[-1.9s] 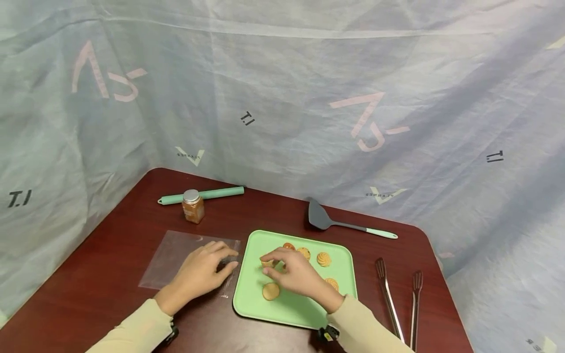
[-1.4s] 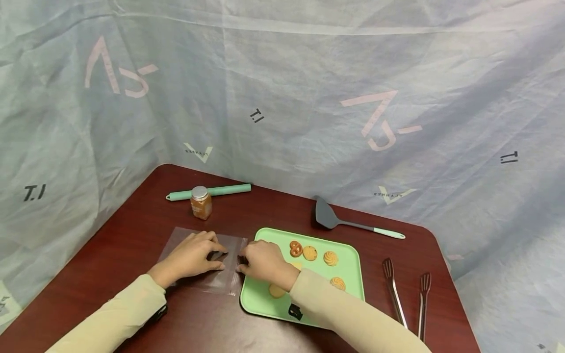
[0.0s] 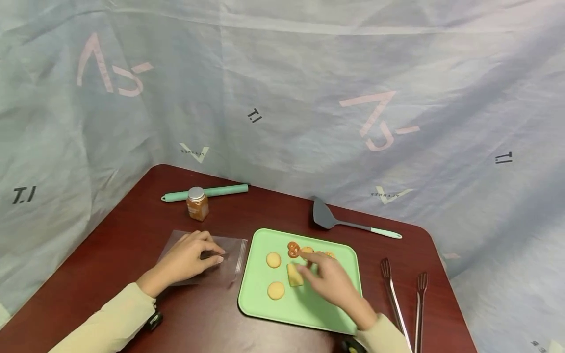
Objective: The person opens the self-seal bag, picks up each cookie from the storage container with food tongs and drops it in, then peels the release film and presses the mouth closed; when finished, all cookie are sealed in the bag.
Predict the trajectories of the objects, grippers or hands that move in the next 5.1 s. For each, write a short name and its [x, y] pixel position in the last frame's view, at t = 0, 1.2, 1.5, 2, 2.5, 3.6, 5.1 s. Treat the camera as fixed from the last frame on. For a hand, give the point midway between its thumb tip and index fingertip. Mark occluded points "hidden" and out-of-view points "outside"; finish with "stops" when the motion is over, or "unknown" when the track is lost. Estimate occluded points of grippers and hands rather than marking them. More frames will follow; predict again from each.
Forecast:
metal food tongs: [407, 306] [404, 299] [402, 297] [400, 296] [397, 284] [312, 267] [305, 268]
right hand: [300, 263] [412, 299] [409, 302] [408, 302] [404, 290] [322, 271] [313, 272]

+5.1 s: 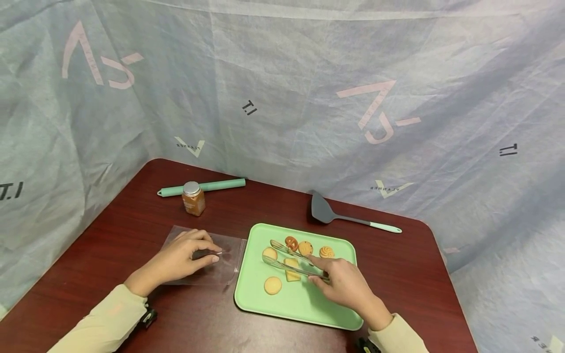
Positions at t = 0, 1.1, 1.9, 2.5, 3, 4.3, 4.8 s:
metal food tongs: [301, 264] [292, 260] [258, 265] [249, 265] [239, 262] [228, 264] [257, 270]
plain round cookie: [270, 255] [261, 251] [227, 262] [219, 260] hidden hidden [204, 266]
right hand: [309, 268] [302, 266] [270, 269] [261, 267] [253, 266] [244, 267] [268, 274]

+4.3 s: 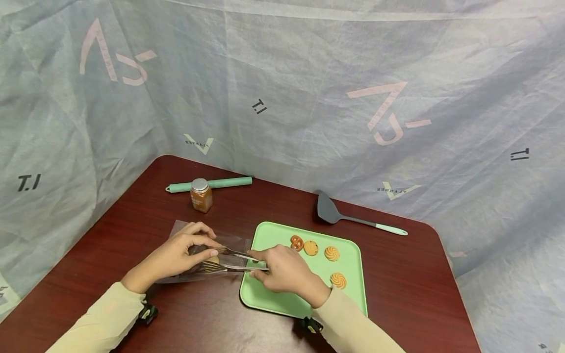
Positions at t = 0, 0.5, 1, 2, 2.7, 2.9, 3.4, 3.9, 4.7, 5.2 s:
metal food tongs: [235, 261] [263, 268] [265, 269] [293, 270] [359, 274] [361, 273] [361, 270] stops
right hand: [251, 264] [274, 272] [276, 274] [305, 277] [370, 281] [372, 281] [373, 279] stops

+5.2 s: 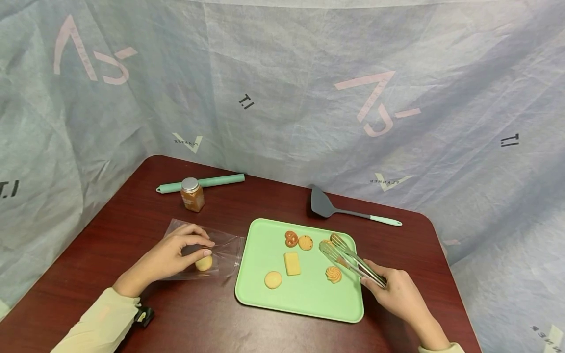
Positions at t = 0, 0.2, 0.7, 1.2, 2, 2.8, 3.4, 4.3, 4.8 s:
metal food tongs: [354, 262] [353, 262] [352, 261] [350, 261] [307, 263] [251, 260] [242, 258] [226, 260] [219, 259]
swirl butter cookie: [327, 246] [326, 246] [324, 247] [323, 246] [278, 254] [222, 257] [213, 257] hidden hidden
right hand: [364, 270] [365, 270] [363, 269] [361, 269] [318, 270] [264, 264] [256, 263] [240, 261] [235, 261]

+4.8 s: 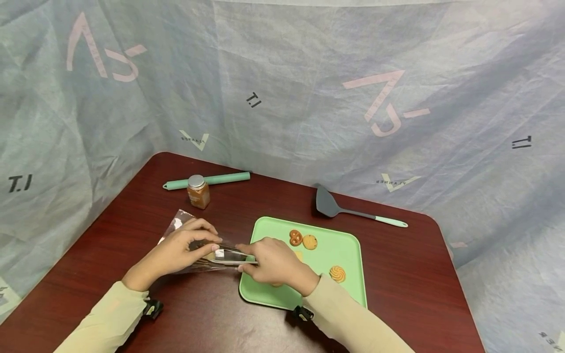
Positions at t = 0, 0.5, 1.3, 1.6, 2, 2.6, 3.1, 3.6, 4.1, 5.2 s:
metal food tongs: [224, 256] [255, 259] [341, 261] [340, 259] [344, 256] [343, 253] [341, 252] [341, 253] [340, 254] [270, 262]
chocolate chip cookie: [310, 241] [310, 241] [310, 241] [310, 241] [312, 240] [314, 239] [314, 239] [314, 239] [312, 240] [237, 257]
right hand: [240, 259] [269, 263] [350, 268] [350, 264] [355, 261] [354, 260] [352, 259] [352, 260] [349, 260] [283, 267]

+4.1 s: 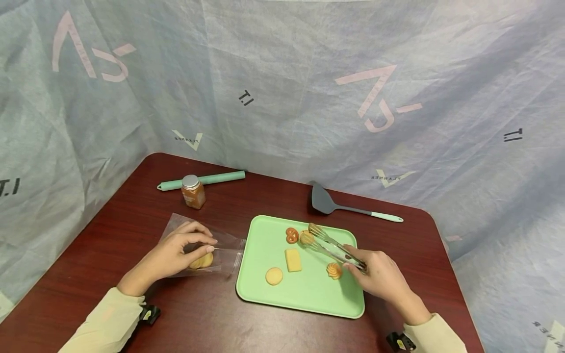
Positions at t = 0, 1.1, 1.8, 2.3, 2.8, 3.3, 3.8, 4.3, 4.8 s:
metal food tongs: [336, 251] [267, 260] [244, 258] [235, 255] [234, 256] [275, 259] [313, 247] [318, 245] [329, 248]
chocolate chip cookie: [308, 237] [233, 257] [213, 256] stops
right hand: [346, 257] [280, 266] [256, 263] [248, 262] [249, 262] [286, 266] [323, 254] [330, 252] [340, 257]

